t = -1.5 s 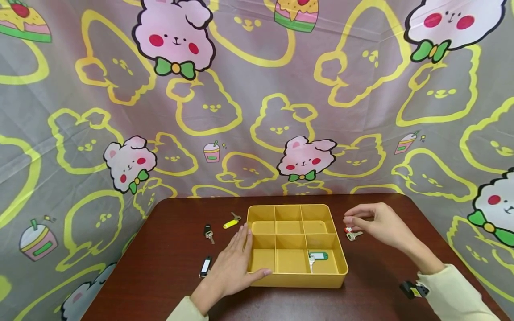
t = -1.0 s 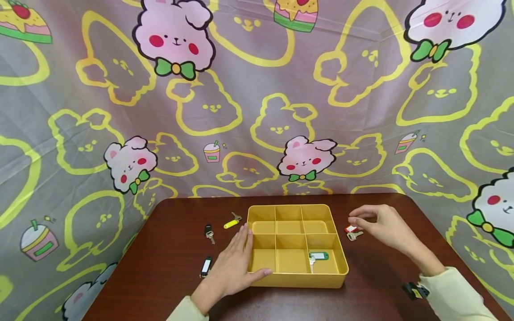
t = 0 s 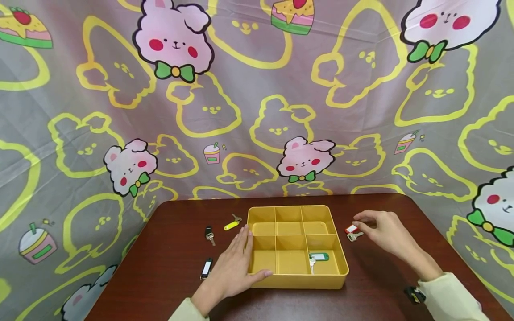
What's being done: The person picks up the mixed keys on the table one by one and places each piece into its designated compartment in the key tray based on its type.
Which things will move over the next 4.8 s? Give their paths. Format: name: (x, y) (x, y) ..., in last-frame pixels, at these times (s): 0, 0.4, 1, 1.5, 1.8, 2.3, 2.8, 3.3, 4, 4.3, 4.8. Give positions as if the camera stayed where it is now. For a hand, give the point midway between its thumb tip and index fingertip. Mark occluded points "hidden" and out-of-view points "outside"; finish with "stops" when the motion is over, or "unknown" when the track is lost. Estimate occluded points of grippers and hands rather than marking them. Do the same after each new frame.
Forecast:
right hand: (354, 223) (354, 226) (353, 230) (350, 236) (352, 239) (354, 242) (355, 244) (356, 243) stops

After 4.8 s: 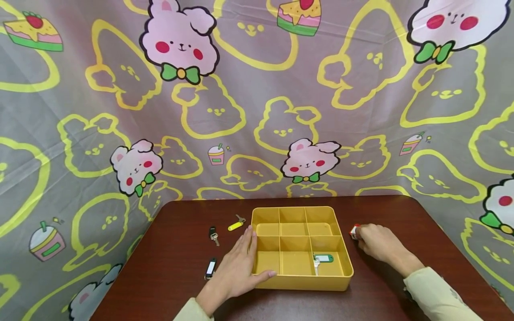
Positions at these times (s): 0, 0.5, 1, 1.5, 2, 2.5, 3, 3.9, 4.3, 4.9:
key with red tag: (355, 232) (355, 236) (355, 233) (353, 230) (352, 227) (350, 223) (347, 218) (339, 213) (333, 210) (325, 208)
right hand: (364, 244) (360, 239) (358, 233) (355, 227) (355, 222) (354, 217) (351, 212) (343, 207) (338, 204) (329, 201)

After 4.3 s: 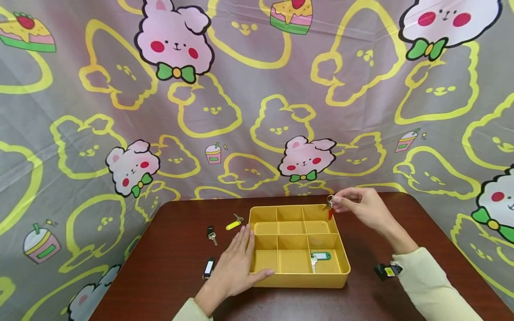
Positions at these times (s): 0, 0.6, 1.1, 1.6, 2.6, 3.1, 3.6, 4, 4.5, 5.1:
key with red tag: (329, 208) (321, 205) (316, 203) (311, 201) (304, 203) (299, 205) (294, 206) (290, 209) (289, 213) (287, 215)
right hand: (334, 201) (325, 198) (319, 196) (313, 194) (305, 194) (299, 195) (295, 198) (291, 201) (288, 204) (286, 206)

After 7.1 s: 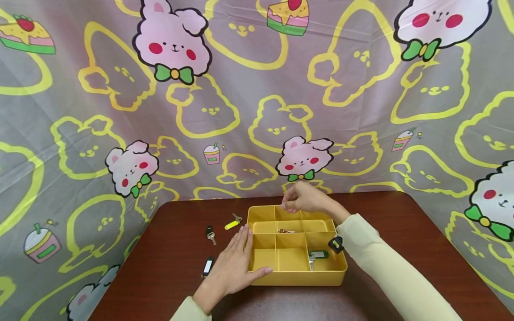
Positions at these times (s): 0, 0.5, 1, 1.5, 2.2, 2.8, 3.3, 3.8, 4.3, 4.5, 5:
right hand: (283, 209) (287, 211) (289, 215) (293, 220) (301, 228) (309, 235) (315, 238) (317, 240) stops

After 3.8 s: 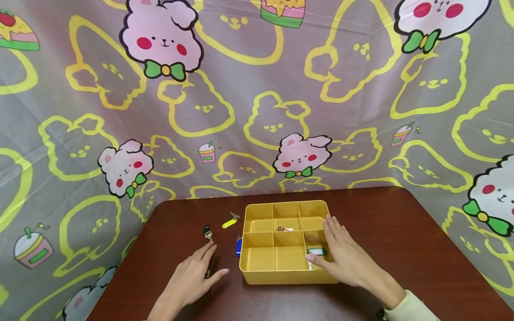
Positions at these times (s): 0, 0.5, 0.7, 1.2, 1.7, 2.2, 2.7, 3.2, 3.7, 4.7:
left hand: (221, 258) (216, 262) (213, 263) (209, 272) (204, 274) (201, 279) (201, 283) (201, 283) (198, 278) (197, 277)

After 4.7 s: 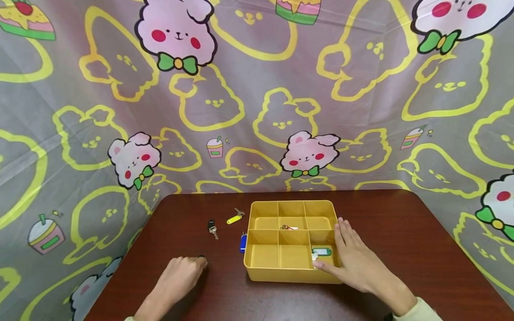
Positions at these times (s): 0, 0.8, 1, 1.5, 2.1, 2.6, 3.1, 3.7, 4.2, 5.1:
key with black tag: (204, 259) (212, 256) (217, 257) (223, 251) (228, 247) (232, 243) (238, 239) (246, 236) (253, 234) (267, 228)
left hand: (201, 268) (209, 256) (212, 253) (219, 246) (222, 241) (225, 237) (231, 231) (239, 227) (248, 225) (263, 219)

